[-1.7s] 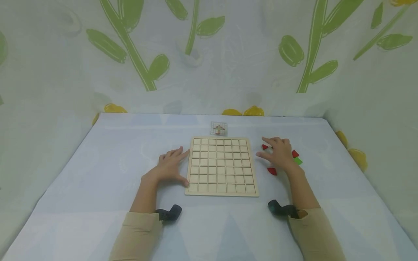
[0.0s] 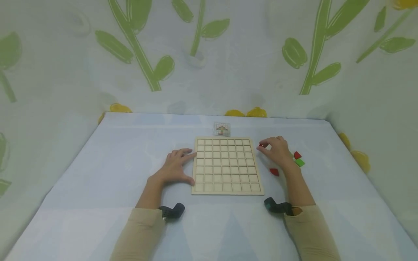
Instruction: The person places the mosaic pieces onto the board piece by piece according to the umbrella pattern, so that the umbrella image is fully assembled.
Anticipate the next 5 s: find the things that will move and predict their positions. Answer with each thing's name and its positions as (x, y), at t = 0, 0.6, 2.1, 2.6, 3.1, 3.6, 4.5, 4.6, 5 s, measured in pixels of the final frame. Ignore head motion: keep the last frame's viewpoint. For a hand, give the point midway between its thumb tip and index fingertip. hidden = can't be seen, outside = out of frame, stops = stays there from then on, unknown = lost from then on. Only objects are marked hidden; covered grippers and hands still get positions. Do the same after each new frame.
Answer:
red triangle tile: (263, 145) (254, 142) (229, 144) (224, 148) stops
right hand: (258, 146) (249, 143) (224, 146) (222, 148) (222, 149) (223, 149) (233, 154) (236, 154) (247, 158)

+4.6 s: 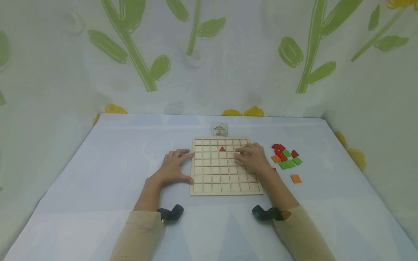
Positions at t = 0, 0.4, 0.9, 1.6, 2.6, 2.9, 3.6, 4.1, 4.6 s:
red quarter-circle tile: (274, 170) (274, 170) (274, 170) (274, 170) (273, 171) (271, 171) (266, 171) (259, 168) (251, 166)
right hand: (234, 154) (245, 158) (259, 162) (271, 170) (271, 172) (271, 172) (267, 172) (260, 170) (251, 168)

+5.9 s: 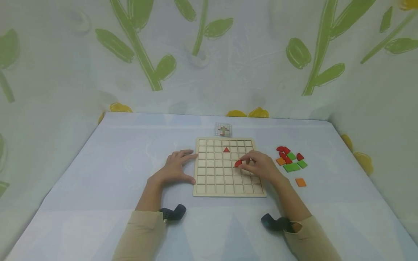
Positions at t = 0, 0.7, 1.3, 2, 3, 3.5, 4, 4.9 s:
red quarter-circle tile: (238, 164) (230, 160) (224, 156) (218, 156) stops
right hand: (238, 165) (230, 161) (224, 157) (219, 157) (222, 155) (229, 154) (238, 154) (256, 154)

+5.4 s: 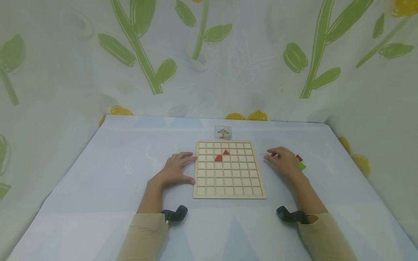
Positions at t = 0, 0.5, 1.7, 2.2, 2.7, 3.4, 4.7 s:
red quarter-circle tile: hidden hidden (285, 149) (282, 149) (279, 147) (267, 148) (250, 156)
right hand: (266, 155) (279, 153) (284, 151) (284, 150) (281, 149) (270, 150) (252, 157)

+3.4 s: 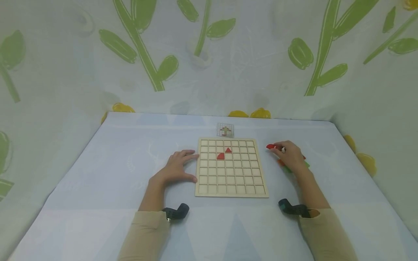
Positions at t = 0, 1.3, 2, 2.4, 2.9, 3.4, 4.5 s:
red quarter-circle tile: (270, 146) (253, 154) (242, 155) (235, 155) (227, 156) (217, 159) (213, 163)
right hand: (274, 148) (254, 155) (243, 156) (236, 156) (227, 158) (217, 161) (212, 164)

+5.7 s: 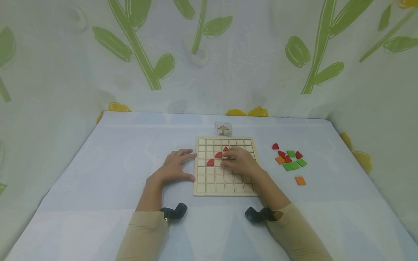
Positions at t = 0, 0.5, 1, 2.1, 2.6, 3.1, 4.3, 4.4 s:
red quarter-circle tile: (276, 146) (276, 146) (276, 146) (276, 146) (276, 146) (275, 147) (266, 150) (265, 150)
right hand: (220, 161) (229, 158) (239, 155) (260, 151) (270, 147) (276, 147) (265, 152) (264, 152)

